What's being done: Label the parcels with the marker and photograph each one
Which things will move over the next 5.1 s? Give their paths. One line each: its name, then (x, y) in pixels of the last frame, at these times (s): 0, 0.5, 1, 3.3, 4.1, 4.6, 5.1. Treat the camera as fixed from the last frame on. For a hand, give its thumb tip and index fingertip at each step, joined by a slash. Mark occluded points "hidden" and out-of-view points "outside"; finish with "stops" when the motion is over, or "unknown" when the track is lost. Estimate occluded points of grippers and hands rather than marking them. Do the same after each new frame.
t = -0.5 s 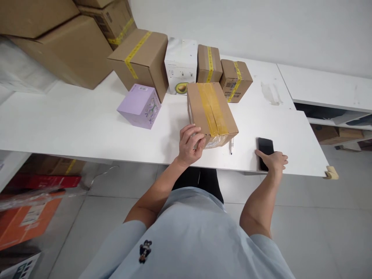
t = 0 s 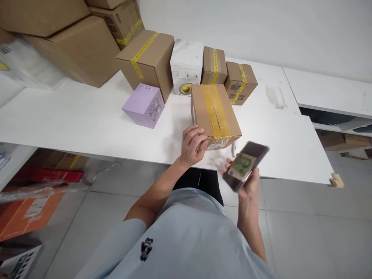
black smartphone: (245, 166) (221, 192) (209, 173) (212, 149) (262, 149) (259, 158) (263, 161)
left hand: (206, 141)/(207, 138) (206, 141)/(206, 138) (206, 140)/(207, 138) (202, 149)/(206, 133) (206, 141)/(207, 138) (205, 141)/(207, 138) (204, 144)/(195, 129)
right hand: (254, 164)/(237, 157) (235, 216)/(209, 177) (200, 195)/(212, 163) (199, 159)/(223, 142) (247, 152)/(269, 149) (250, 157)/(266, 159) (229, 148)/(249, 126)

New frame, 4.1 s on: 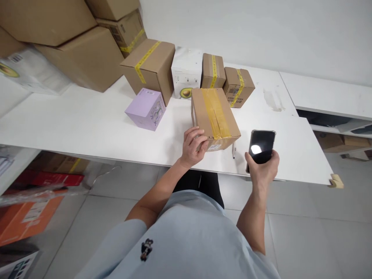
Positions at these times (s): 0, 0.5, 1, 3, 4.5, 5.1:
white marker with blue cap: (234, 148) (234, 148) (234, 148) (234, 148) (257, 152) (243, 144)
black smartphone: (260, 150) (259, 158) (261, 161) stops
cardboard box with wide amber tape and white label: (214, 119) (213, 120) (213, 119) (265, 90) stops
small lilac box: (146, 109) (146, 109) (146, 109) (148, 108) (215, 141) (214, 147)
left hand: (206, 142)/(207, 139) (205, 142)/(207, 139) (204, 145)/(195, 130) (153, 121)/(133, 106) (203, 156)/(195, 133) (197, 155)/(195, 140)
right hand: (246, 153)/(267, 149) (250, 158)/(265, 160) (229, 149)/(247, 127) (270, 117)/(278, 110) (238, 153)/(242, 153) (236, 147)/(232, 149)

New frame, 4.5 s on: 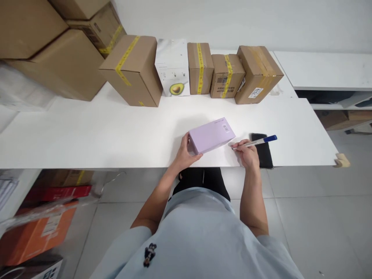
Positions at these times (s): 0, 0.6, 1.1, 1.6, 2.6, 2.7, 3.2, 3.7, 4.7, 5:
white marker with blue cap: (256, 143) (240, 136) (237, 143) (235, 130) (226, 147) (225, 147) (228, 146) (222, 144) (270, 146) (267, 148)
small lilac box: (211, 136) (211, 143) (208, 141) (207, 142) (203, 135) stops
left hand: (201, 154)/(190, 131) (195, 153)/(191, 139) (184, 144)/(184, 138) (188, 153)/(189, 143) (201, 143)/(200, 131) (202, 143)/(201, 132) (202, 148)/(204, 142) (204, 146)/(206, 142) (213, 148)/(219, 143) (213, 147)/(219, 143)
right hand: (237, 145)/(241, 145) (234, 140)/(230, 142) (230, 144)/(227, 145) (228, 130)/(227, 126) (217, 151)/(217, 148) (218, 151)/(217, 150) (223, 149)/(220, 139) (222, 148)/(217, 138) (246, 138)/(246, 138) (237, 142)/(236, 141)

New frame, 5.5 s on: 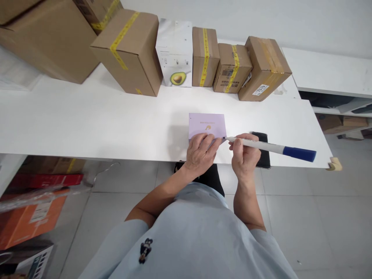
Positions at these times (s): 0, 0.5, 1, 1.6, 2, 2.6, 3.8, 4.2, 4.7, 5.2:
white marker with blue cap: (270, 147) (271, 145) (239, 133) (234, 137) stops
black smartphone: (263, 152) (263, 152) (263, 152) (260, 146) (259, 147) hidden (229, 140) (227, 138) (225, 139) (224, 137)
left hand: (214, 144)/(220, 139) (213, 144)/(220, 139) (213, 145)/(220, 139) (214, 145)/(220, 139) (210, 143)/(212, 135) (209, 135)/(204, 126) stops
right hand: (236, 139)/(235, 138) (237, 138)/(236, 138) (229, 138)/(234, 137) (247, 144)/(264, 144) (249, 147)/(265, 147) unknown

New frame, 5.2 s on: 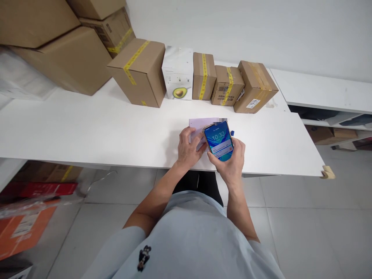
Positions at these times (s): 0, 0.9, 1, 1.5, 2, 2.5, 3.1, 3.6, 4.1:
white marker with blue cap: (232, 135) (232, 135) (232, 135) (232, 135) (229, 144) (244, 145) (240, 143) stops
black smartphone: (219, 142) (254, 152) (254, 153) (251, 151) (252, 156) stops
small lilac box: (202, 133) (207, 134) (207, 134) (207, 134) (205, 135) (201, 133) (128, 124) (102, 114) (102, 114)
left hand: (205, 142)/(203, 133) (206, 143)/(204, 134) (206, 142)/(204, 134) (206, 142)/(203, 134) (198, 151)/(187, 124) (195, 145)/(179, 122) (133, 125)/(114, 115) (137, 95)/(110, 73) (153, 80)/(135, 66)
right hand: (209, 152)/(229, 138) (244, 152)/(259, 154) (243, 152)/(259, 155) (238, 146)/(251, 145) (227, 146)/(230, 142) (237, 147)/(236, 145) stops

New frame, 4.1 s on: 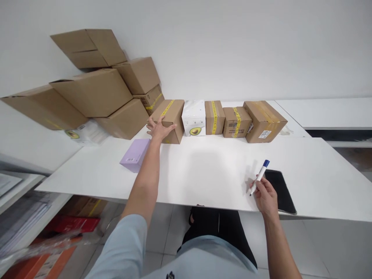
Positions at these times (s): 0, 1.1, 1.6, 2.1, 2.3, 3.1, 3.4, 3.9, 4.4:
white marker with blue cap: (259, 177) (244, 165) (240, 168) (236, 172) (244, 180) (246, 185) (246, 186) (275, 181) (254, 149)
large plain cardboard box with yellow printed tape: (168, 121) (191, 153) (204, 152) (208, 149) (211, 146) (223, 148) (223, 148) (214, 152) (205, 164)
left hand: (176, 125)/(164, 118) (172, 162)/(167, 154) (197, 172)/(186, 154) (199, 177)/(188, 154) (202, 180)/(190, 154) (206, 183)/(198, 166) (206, 182)/(199, 167) (224, 194)/(213, 181) (195, 196)/(197, 189)
right hand: (256, 180)/(257, 177) (238, 159)/(236, 161) unknown

